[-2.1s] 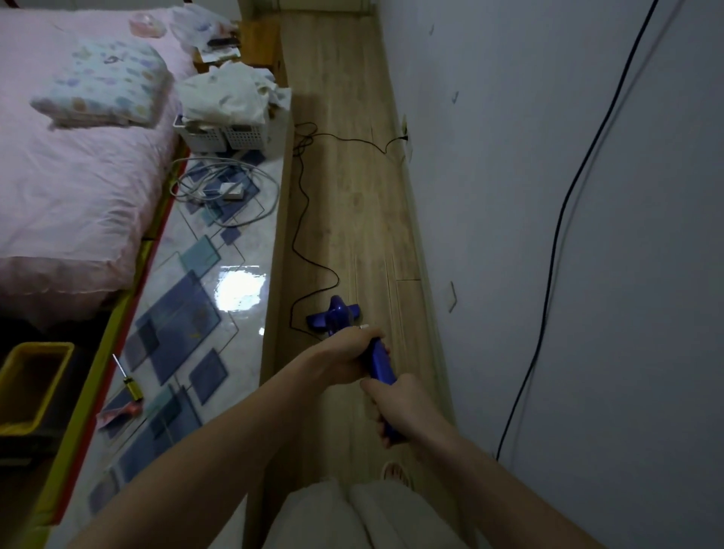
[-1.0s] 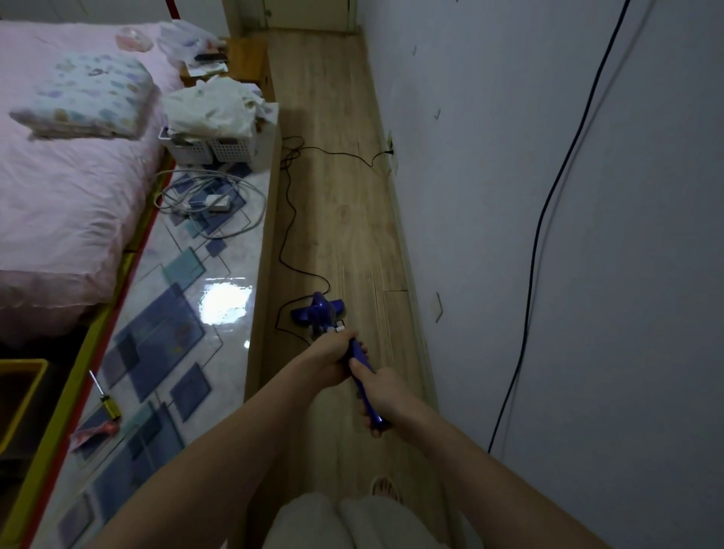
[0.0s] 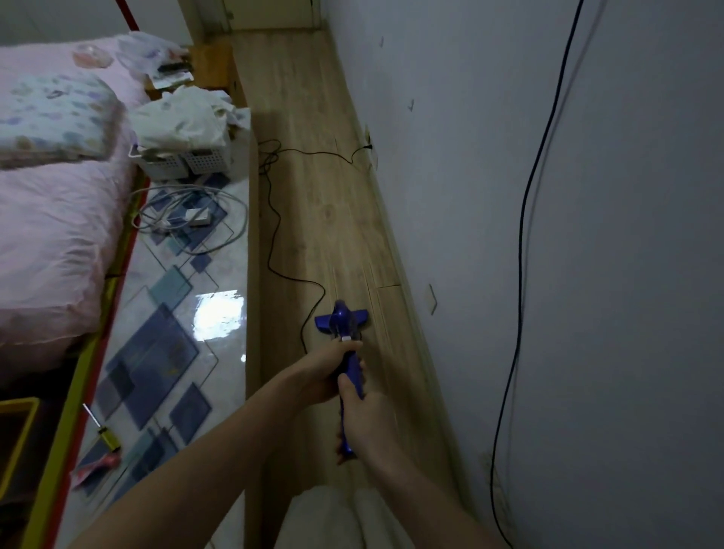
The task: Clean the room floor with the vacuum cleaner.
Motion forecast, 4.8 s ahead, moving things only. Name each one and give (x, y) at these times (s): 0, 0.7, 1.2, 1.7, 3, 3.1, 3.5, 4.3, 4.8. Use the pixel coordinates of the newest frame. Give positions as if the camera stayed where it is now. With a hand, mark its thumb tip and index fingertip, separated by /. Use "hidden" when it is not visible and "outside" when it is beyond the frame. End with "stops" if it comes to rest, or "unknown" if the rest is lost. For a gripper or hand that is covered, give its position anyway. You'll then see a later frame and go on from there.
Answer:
blue stick vacuum cleaner: (351, 362) (389, 378) (344, 354) (381, 357) (395, 228) (396, 232) (391, 264) (361, 275) (356, 211)
left hand: (365, 348)/(361, 348) (403, 369)/(406, 376) (360, 342)/(364, 352) (393, 345)/(394, 343) (401, 226)/(400, 229) (403, 227)/(401, 231) (400, 254)/(400, 260) (373, 266)/(373, 273) (361, 205)/(359, 209)
right hand: (344, 374)/(337, 397) (385, 384)/(378, 414) (332, 363)/(319, 385) (378, 366)/(375, 392) (399, 237)/(399, 253) (401, 236)/(400, 253) (393, 264)/(393, 294) (365, 276)/(362, 308) (358, 215)/(355, 232)

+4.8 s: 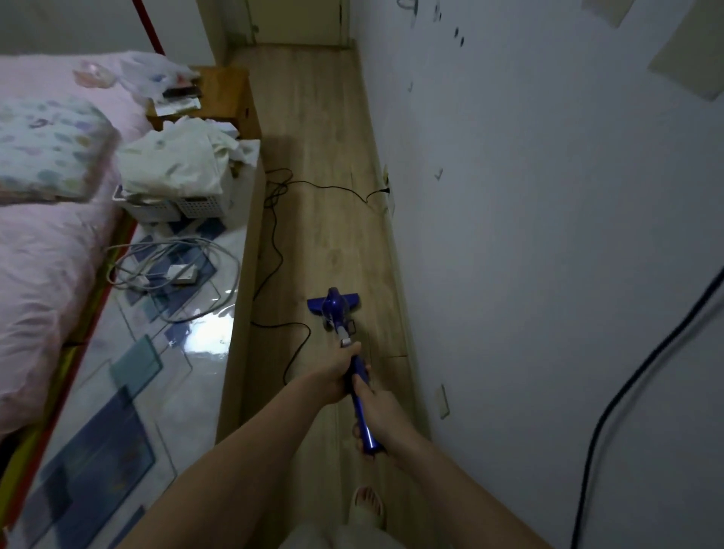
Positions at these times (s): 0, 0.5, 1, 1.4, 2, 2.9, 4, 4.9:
blue stick vacuum cleaner: (354, 360) (351, 318) (321, 394) (314, 510) (334, 431) (321, 287) (294, 514) (287, 359)
left hand: (362, 349)/(361, 346) (358, 307)/(357, 307) (334, 377)/(335, 375) (334, 481)/(335, 485) (346, 414)/(344, 413) (325, 275)/(327, 276) (307, 479)/(305, 492) (289, 343)/(288, 343)
right hand: (355, 377)/(350, 399) (352, 328)/(349, 353) (320, 404)/(319, 428) (321, 524)/outside (336, 445)/(342, 481) (323, 291)/(329, 316) outside (286, 367)/(299, 390)

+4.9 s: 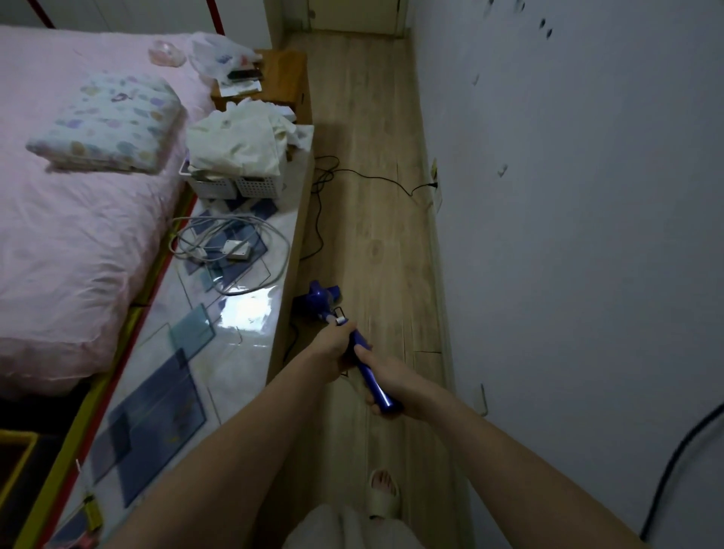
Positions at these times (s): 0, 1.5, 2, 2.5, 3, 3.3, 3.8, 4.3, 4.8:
blue stick vacuum cleaner: (354, 338) (362, 463) (317, 418) (340, 320) (354, 298) (361, 319) (323, 410) (294, 417) (316, 352)
left hand: (355, 324)/(351, 324) (373, 436)/(373, 452) (330, 401)/(330, 406) (342, 312)/(344, 309) (359, 289)/(357, 293) (367, 307)/(366, 314) (339, 390)/(340, 405) (309, 395)/(315, 403) (324, 339)/(327, 342)
right hand: (358, 345)/(364, 369) (364, 480)/(369, 520) (311, 440)/(309, 459) (339, 332)/(336, 346) (358, 305)/(359, 323) (366, 325)/(369, 348) (318, 427)/(322, 450) (282, 434)/(261, 475) (309, 365)/(311, 376)

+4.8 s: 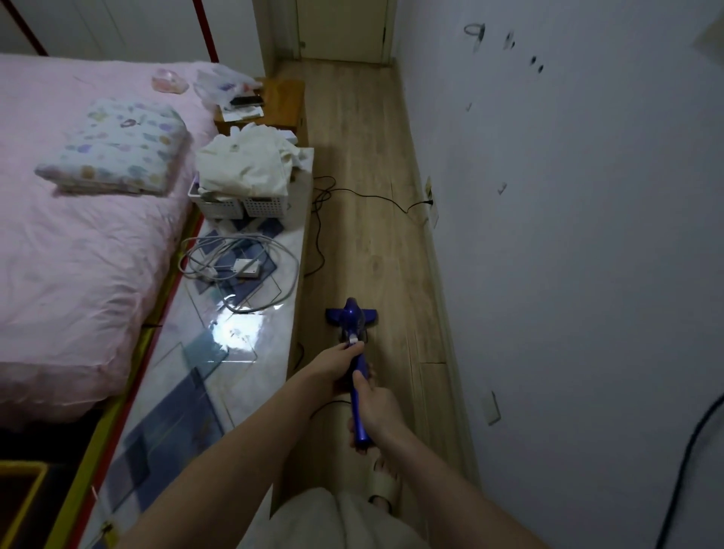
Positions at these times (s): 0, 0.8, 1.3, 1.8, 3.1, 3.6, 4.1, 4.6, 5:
blue stick vacuum cleaner: (359, 359) (415, 297) (428, 345) (373, 377) (458, 241) (454, 220) (439, 223) (433, 278) (417, 316)
left hand: (364, 347)/(366, 350) (418, 288)/(417, 298) (443, 336)/(437, 352) (394, 360)/(390, 381) (466, 235)/(466, 239) (461, 211)/(460, 220) (446, 218)/(447, 221) (436, 265)/(435, 275) (426, 309)/(417, 317)
right hand: (357, 371)/(355, 382) (423, 300)/(423, 327) (444, 345)/(435, 383) (369, 377)/(363, 390) (466, 243)/(456, 269) (460, 217)/(451, 240) (443, 222)/(435, 243) (439, 264)/(430, 295) (425, 316)/(422, 353)

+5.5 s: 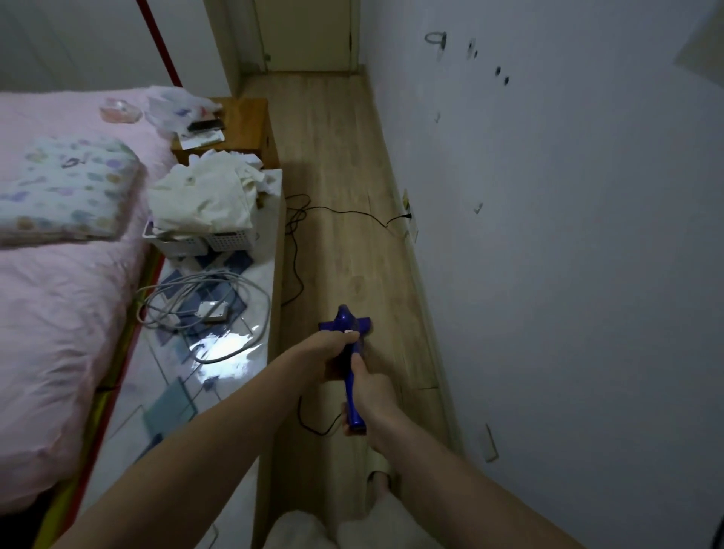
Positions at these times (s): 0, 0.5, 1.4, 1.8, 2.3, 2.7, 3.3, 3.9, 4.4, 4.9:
blue stick vacuum cleaner: (351, 349) (371, 263) (364, 282) (356, 306) (344, 270) (334, 238) (337, 235) (331, 243) (341, 277) (324, 304)
left hand: (362, 337)/(354, 348) (376, 254)/(376, 255) (370, 271)/(370, 277) (364, 297)/(358, 308) (348, 260)/(347, 267) (336, 228)/(336, 236) (340, 227)/(339, 233) (334, 235)/(335, 241) (350, 268)/(350, 284) (336, 295)/(333, 309)
right hand: (358, 353)/(350, 377) (378, 264)/(374, 285) (366, 278)/(369, 306) (358, 304)/(357, 335) (344, 267)/(348, 295) (336, 231)/(337, 253) (339, 227)/(341, 249) (332, 236)/(335, 259) (344, 267)/(348, 300) (323, 302)/(321, 333)

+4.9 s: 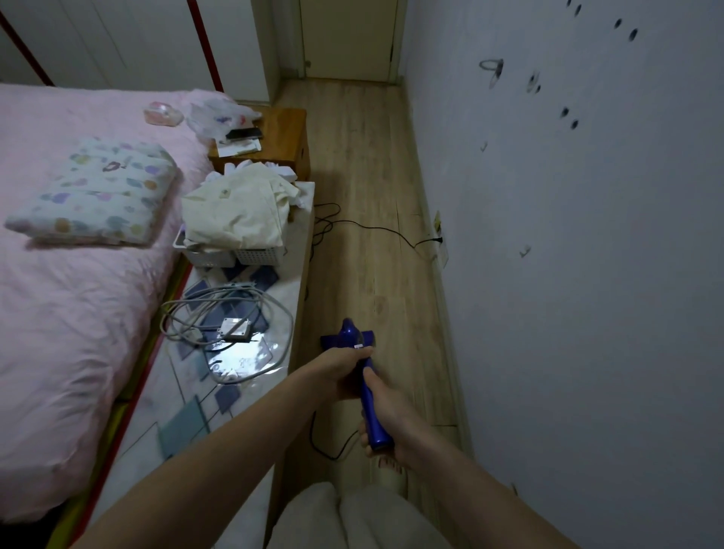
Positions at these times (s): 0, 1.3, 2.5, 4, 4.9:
blue stick vacuum cleaner: (362, 364) (372, 214) (356, 212) (353, 211) (378, 202)
left hand: (375, 354)/(369, 365) (374, 206)/(375, 209) (361, 206)/(360, 216) (360, 200)/(362, 213) (384, 195)/(381, 204)
right hand: (365, 370)/(357, 399) (376, 209)/(373, 232) (360, 204)/(361, 229) (357, 208)/(347, 229) (384, 200)/(380, 224)

